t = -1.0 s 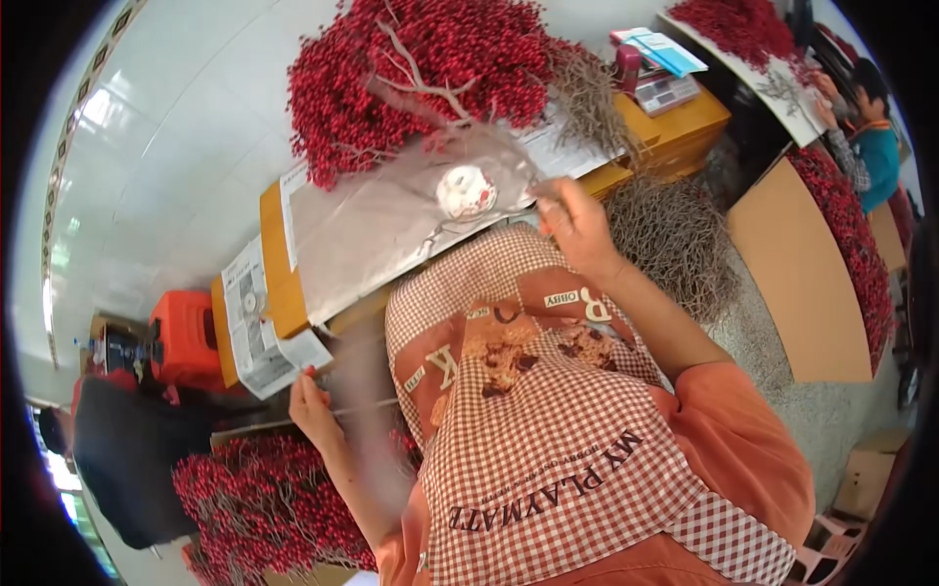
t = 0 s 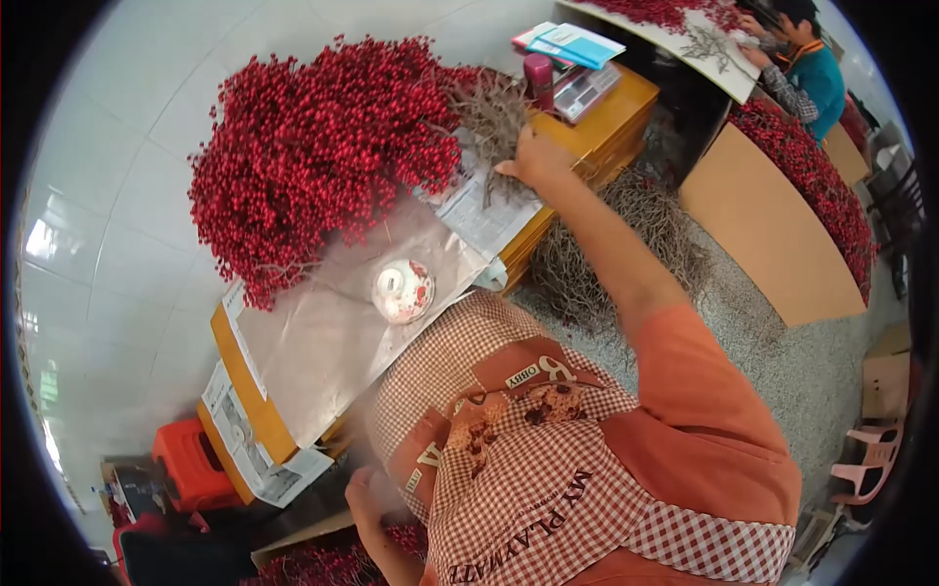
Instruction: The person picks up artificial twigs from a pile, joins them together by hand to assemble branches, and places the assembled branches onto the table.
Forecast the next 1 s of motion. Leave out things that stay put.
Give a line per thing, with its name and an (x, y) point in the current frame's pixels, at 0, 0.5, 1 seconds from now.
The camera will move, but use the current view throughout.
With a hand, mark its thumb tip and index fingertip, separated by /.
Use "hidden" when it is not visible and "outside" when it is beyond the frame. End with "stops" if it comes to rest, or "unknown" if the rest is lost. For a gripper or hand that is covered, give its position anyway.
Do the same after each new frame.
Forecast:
bunch of brown artificial twigs: (493, 120) (468, 126) (481, 135)
left hand: (376, 475)/(372, 470) (306, 368)/(314, 373) (287, 299)/(290, 309)
right hand: (506, 167)/(531, 129) (490, 139)/(490, 124) (446, 276)/(439, 270)

